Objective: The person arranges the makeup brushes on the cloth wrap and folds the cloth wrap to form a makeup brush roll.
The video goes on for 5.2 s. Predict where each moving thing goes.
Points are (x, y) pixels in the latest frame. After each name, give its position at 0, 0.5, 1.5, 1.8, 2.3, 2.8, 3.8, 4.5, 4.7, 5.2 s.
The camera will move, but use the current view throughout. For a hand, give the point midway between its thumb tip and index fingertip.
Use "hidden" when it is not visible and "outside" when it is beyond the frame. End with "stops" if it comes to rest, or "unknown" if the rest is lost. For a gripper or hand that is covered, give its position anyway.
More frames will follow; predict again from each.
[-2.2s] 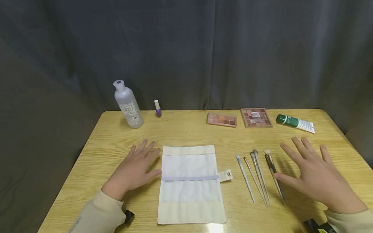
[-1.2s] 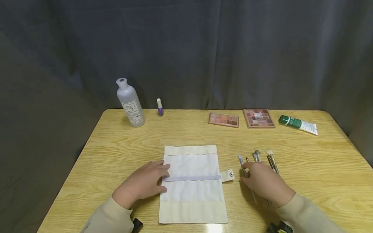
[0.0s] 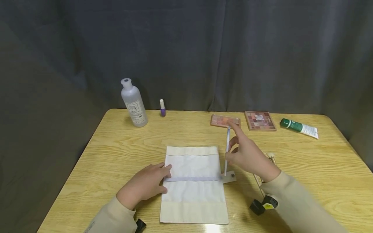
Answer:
light blue makeup brush: (227, 150) (195, 149) (173, 164) (173, 170) (172, 183) (173, 187) (172, 188) hidden hidden hidden
left hand: (171, 182) (171, 182) (171, 180) (171, 177) (172, 178) (171, 176) (171, 178) (181, 180) stops
right hand: (225, 137) (197, 136) (176, 149) (176, 153) (175, 164) (175, 169) (212, 157) (247, 164) (251, 168) (250, 175)

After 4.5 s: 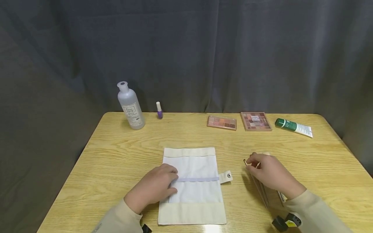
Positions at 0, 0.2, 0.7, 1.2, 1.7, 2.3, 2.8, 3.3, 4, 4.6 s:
thin cream brush with small dark tip: (255, 184) (255, 184) (253, 182) (252, 181) (245, 151) (219, 145) (194, 155) (186, 162) (189, 157) (188, 158)
right hand: (243, 164) (247, 168) (246, 175) (245, 175) (241, 147) (217, 145) (195, 150) (188, 156) (189, 151) (190, 148)

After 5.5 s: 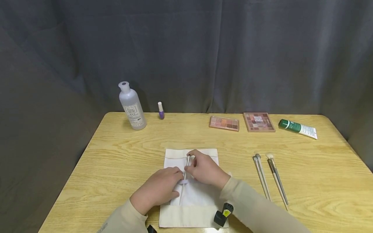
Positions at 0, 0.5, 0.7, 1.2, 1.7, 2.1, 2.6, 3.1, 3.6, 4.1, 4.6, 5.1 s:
thin cream brush with small dark tip: (184, 180) (183, 188) (182, 188) (181, 190) hidden hidden hidden (180, 200) (180, 200) (180, 200) (180, 200) hidden
cream brush with silver ferrule and brown bristles: (261, 181) (261, 181) (261, 181) (261, 181) (261, 181) (261, 181) (261, 181) (262, 183) (263, 183) (254, 181) (249, 172) (230, 158)
left hand: (182, 183) (182, 183) (182, 183) (182, 181) (187, 179) (191, 183) (190, 183) (190, 184) (189, 184) (188, 185) (187, 187) (191, 183)
right hand: (187, 159) (185, 170) (184, 169) (184, 166) (212, 162) (233, 163) (240, 175) (250, 177) (253, 176) (251, 174) (244, 163) (227, 148)

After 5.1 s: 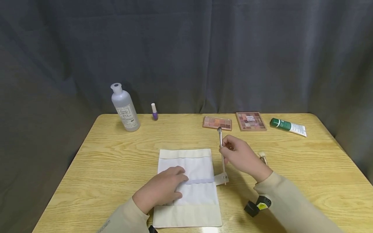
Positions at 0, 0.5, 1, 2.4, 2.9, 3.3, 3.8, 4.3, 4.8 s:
cream brush with silver ferrule and brown bristles: (223, 157) (194, 156) (190, 154) (189, 180) (188, 185) stops
left hand: (185, 183) (185, 184) (185, 184) (184, 183) (182, 184) (179, 182) (186, 179) (193, 184) (194, 183)
right hand: (220, 147) (195, 146) (190, 144) (188, 157) (187, 167) (186, 168) (189, 165) (211, 162) (237, 160)

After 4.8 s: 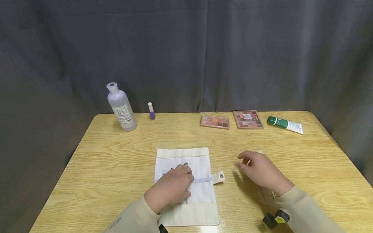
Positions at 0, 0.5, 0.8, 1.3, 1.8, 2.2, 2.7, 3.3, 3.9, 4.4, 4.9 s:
white brush with fluffy gray bristles: (256, 176) (256, 176) (257, 177) (253, 175) (230, 154) (209, 151) (197, 157) (198, 154) (196, 167) (194, 179) (193, 185)
right hand: (235, 159) (248, 165) (248, 167) (245, 163) (231, 137) (211, 132) (198, 140) (200, 137) (197, 149) (192, 158) (193, 169)

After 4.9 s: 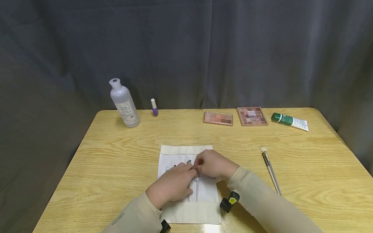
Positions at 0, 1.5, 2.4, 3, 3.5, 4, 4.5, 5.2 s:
slim cream brush with dark ferrule: hidden hidden (272, 178) (271, 178) (271, 176) (261, 166) (239, 148) (211, 154)
left hand: (194, 180) (201, 180) stops
right hand: (196, 166) (235, 157) (260, 166) (261, 164) (261, 166) (252, 149) (240, 130) (213, 136)

